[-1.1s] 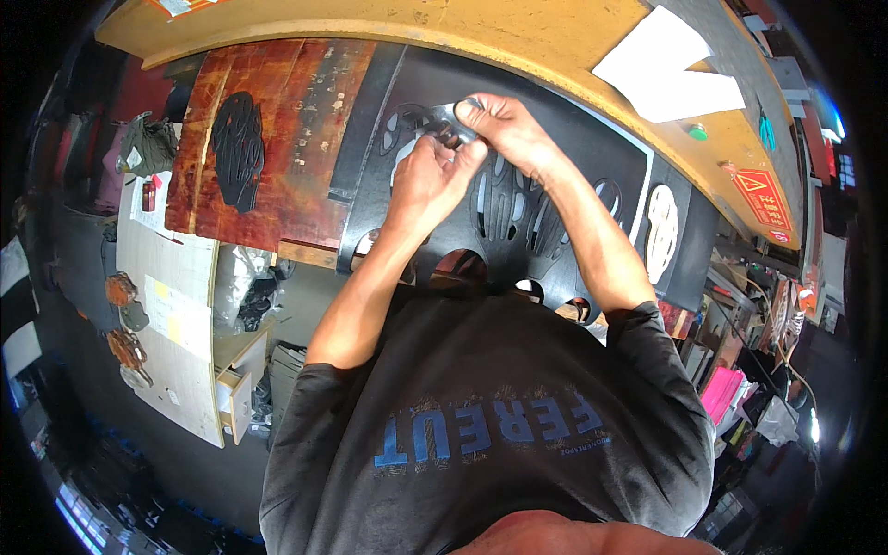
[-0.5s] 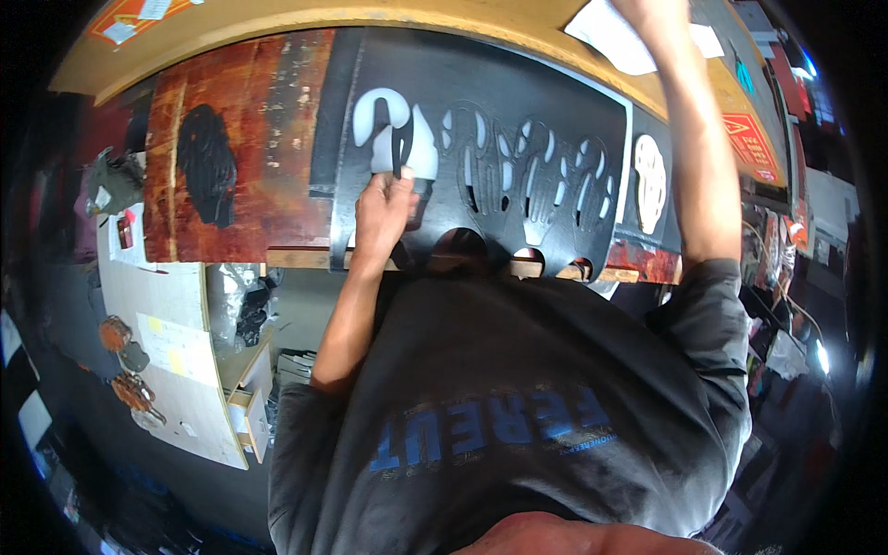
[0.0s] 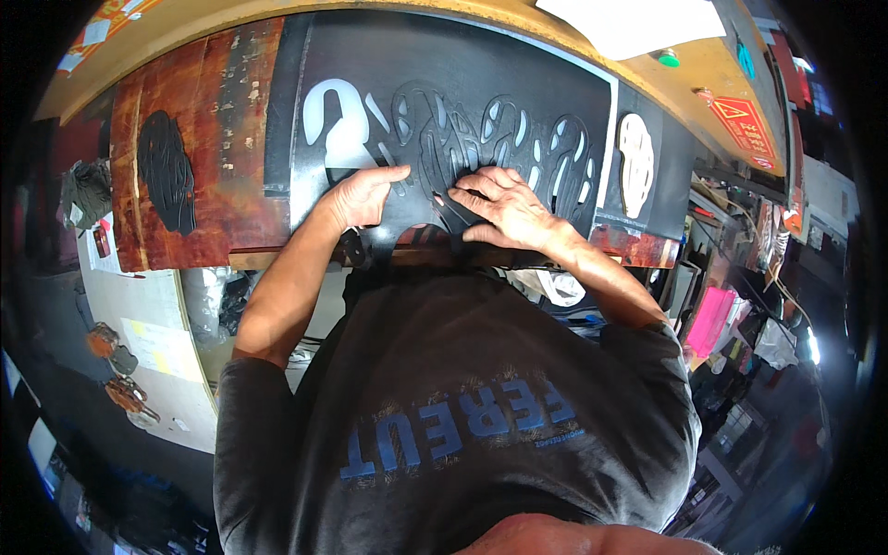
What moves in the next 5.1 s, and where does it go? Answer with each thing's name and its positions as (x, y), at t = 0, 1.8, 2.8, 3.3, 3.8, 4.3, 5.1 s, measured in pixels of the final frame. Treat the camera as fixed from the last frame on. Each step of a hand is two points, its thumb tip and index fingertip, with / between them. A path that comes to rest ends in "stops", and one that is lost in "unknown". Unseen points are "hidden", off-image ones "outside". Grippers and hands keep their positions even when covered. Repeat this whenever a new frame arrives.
black slotted leather cutout: (436, 155) (559, 99) (524, 158) (570, 143) (570, 155) (588, 121) (152, 180)
black die-cut leather sheet: (465, 139) (469, 164) (473, 149) (479, 148) (471, 143) (458, 143) (382, 113)
left hand: (409, 164)/(433, 186) (447, 195)/(417, 191) (489, 199)/(476, 200) (480, 186)/(472, 189) (475, 184)/(479, 192) (465, 200)/(447, 215) (366, 264)/(373, 255)
right hand: (471, 228)/(459, 195) (550, 134)/(546, 119) (526, 185)/(520, 176) (578, 153)/(567, 143) (581, 168)/(575, 155) (621, 128)/(608, 107) (173, 206)/(167, 188)

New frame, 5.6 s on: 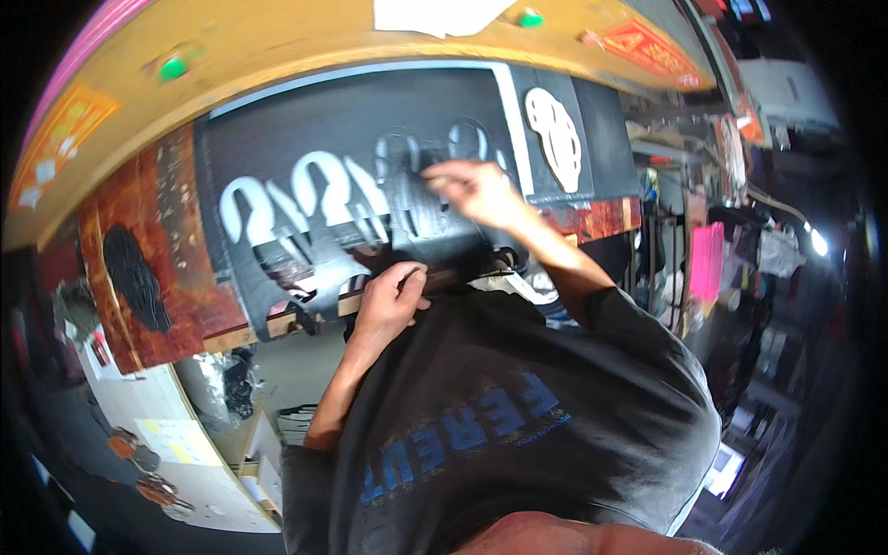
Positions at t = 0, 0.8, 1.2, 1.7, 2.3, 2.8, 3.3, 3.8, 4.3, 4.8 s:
black slotted leather cutout: (472, 150) (489, 170) (280, 55) (209, 210) (104, 280) (184, 322) (109, 244) (127, 271) (141, 260) (141, 260)
left hand: (420, 274)/(423, 271) (450, 182)/(441, 182) (236, 59)/(249, 79) (155, 178)/(158, 180) (60, 276)/(79, 260) (151, 271)/(164, 274) (72, 223)/(74, 212) (164, 310)/(153, 296) (222, 260)/(213, 244) (381, 150)/(349, 144)
right hand: (437, 187)/(429, 176) (490, 206)/(483, 218) (489, 204)/(482, 213) (511, 196)/(504, 205) (488, 159)/(490, 144) (174, 272)/(180, 272) (249, 163)/(246, 164) (387, 223)/(382, 221) (542, 241)/(547, 228) (448, 194)/(451, 180)

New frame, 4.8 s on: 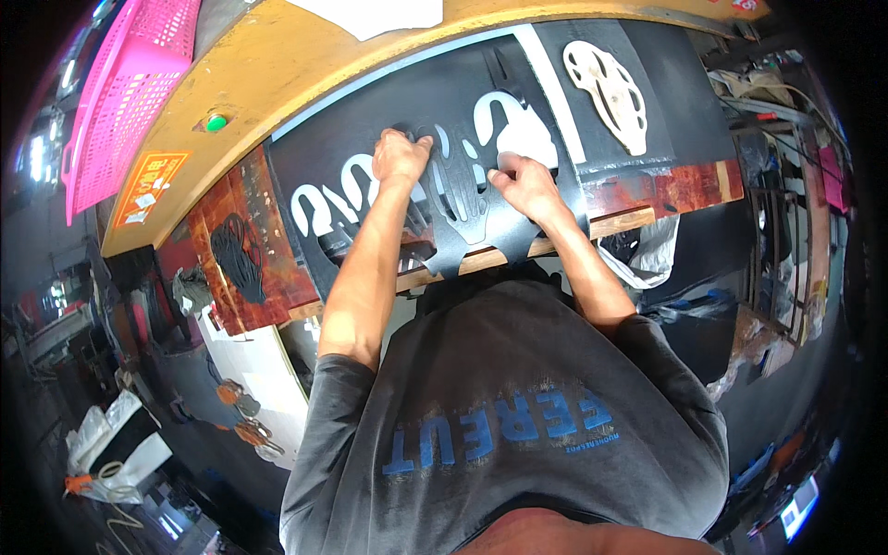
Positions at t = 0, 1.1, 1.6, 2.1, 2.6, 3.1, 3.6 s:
black slotted leather cutout: (451, 178) (485, 213) (465, 187) (462, 188) (466, 197) (476, 209) (489, 208)
left hand: (428, 141)/(400, 140) (473, 172)/(457, 159) (463, 144)/(469, 146) (466, 132)/(467, 140) (472, 131)/(472, 142) (471, 195)/(465, 188) (479, 221)/(482, 221)
right hand: (493, 175)/(502, 160) (495, 176)/(509, 171) (497, 161)/(516, 136) (467, 151)/(483, 135) (496, 268)/(506, 261) (517, 145)/(515, 150) (497, 243)/(518, 222)

